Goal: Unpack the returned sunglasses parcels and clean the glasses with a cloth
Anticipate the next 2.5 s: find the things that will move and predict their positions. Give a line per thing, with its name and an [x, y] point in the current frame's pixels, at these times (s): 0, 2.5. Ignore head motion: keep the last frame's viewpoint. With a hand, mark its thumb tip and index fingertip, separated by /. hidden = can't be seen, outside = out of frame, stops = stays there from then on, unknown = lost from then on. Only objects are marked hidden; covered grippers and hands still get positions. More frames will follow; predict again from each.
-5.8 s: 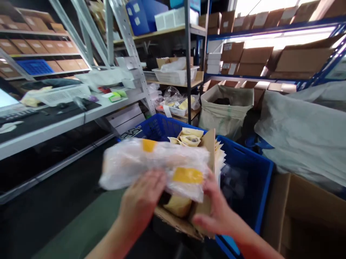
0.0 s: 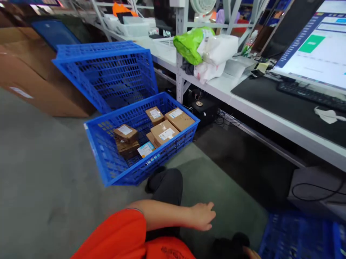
white padded mailer bag: [221, 47] [289, 58]
light grey cleaning cloth: [327, 115] outside
left hand: [212, 230]/[212, 219] [273, 58]/[261, 59]

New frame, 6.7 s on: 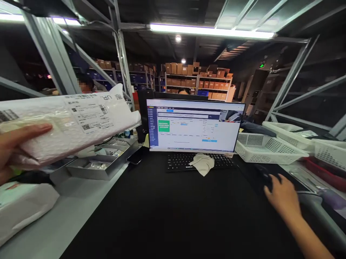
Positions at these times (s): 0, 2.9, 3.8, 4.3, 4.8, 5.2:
white padded mailer bag: hidden hidden [152, 216] [157, 220] [152, 227] [150, 224]
black utility knife: hidden [248, 177] [253, 166] [156, 254] [224, 182] [241, 188]
right hand: [265, 186]/[266, 177] [252, 186]/[252, 180] [254, 176]/[251, 168] outside/[161, 248] [232, 193]/[223, 180] [248, 194]/[244, 186]

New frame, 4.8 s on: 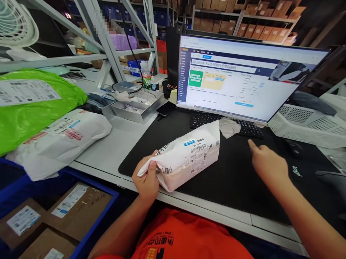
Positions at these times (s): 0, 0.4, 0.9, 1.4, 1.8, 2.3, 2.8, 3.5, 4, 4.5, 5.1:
white padded mailer bag: [185, 158] [184, 156] [192, 159] [194, 157] [186, 154] [183, 153] [186, 154] [184, 153] [192, 155] [197, 158] [196, 156]
black utility knife: [251, 144] [262, 154] [262, 152] [270, 151] [278, 150] stops
left hand: [153, 160]/[158, 158] [151, 156]/[157, 147] [185, 167]/[170, 157] [178, 154]/[167, 159] [177, 148]/[166, 155] [174, 147]/[164, 155] [175, 151]/[166, 161] [176, 153]/[166, 161] [183, 159]/[172, 167] [184, 165]/[183, 161] [183, 161]/[180, 164]
right hand: [256, 155]/[249, 143] [268, 160]/[266, 154] [266, 154]/[270, 152] unknown

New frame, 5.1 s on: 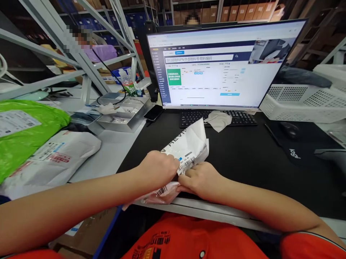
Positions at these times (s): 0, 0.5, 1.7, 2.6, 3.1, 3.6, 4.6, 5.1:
white padded mailer bag: [181, 158] [169, 159] [158, 168] [144, 152] [144, 141] [100, 154] stops
silver box sleeve with sunglasses print: hidden [174, 153] [168, 177] [180, 147] [203, 134] [218, 126] [205, 145] [193, 148]
left hand: [169, 166]/[167, 169] [152, 136]/[146, 145] [141, 183]/[148, 161] [132, 159]/[132, 149] [116, 160]/[119, 159] unknown
right hand: [175, 187]/[185, 181] [189, 176]/[198, 178] [184, 177]/[156, 165] [189, 156]/[174, 110] unknown

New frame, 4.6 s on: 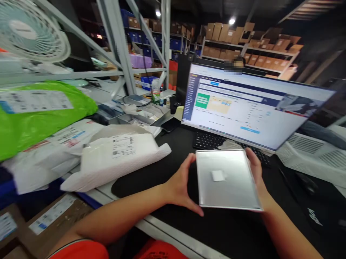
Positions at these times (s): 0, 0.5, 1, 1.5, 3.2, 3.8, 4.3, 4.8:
silver box sleeve with sunglasses print: [226, 178] [212, 179] [211, 175] [221, 176] [187, 174] [178, 153] [183, 145] [189, 145]
silver inner box tray: hidden hidden hidden hidden [256, 188] [245, 193] [249, 208] [223, 210]
black glasses case: hidden hidden hidden hidden [256, 185] [248, 178] [242, 172] [242, 172]
left hand: [199, 215]/[186, 153] [199, 189]/[191, 155] [197, 188]/[195, 156] [197, 188]/[204, 157] [171, 191]/[165, 155] [177, 173]/[169, 128] [185, 147]/[173, 117] [196, 199]/[202, 159]

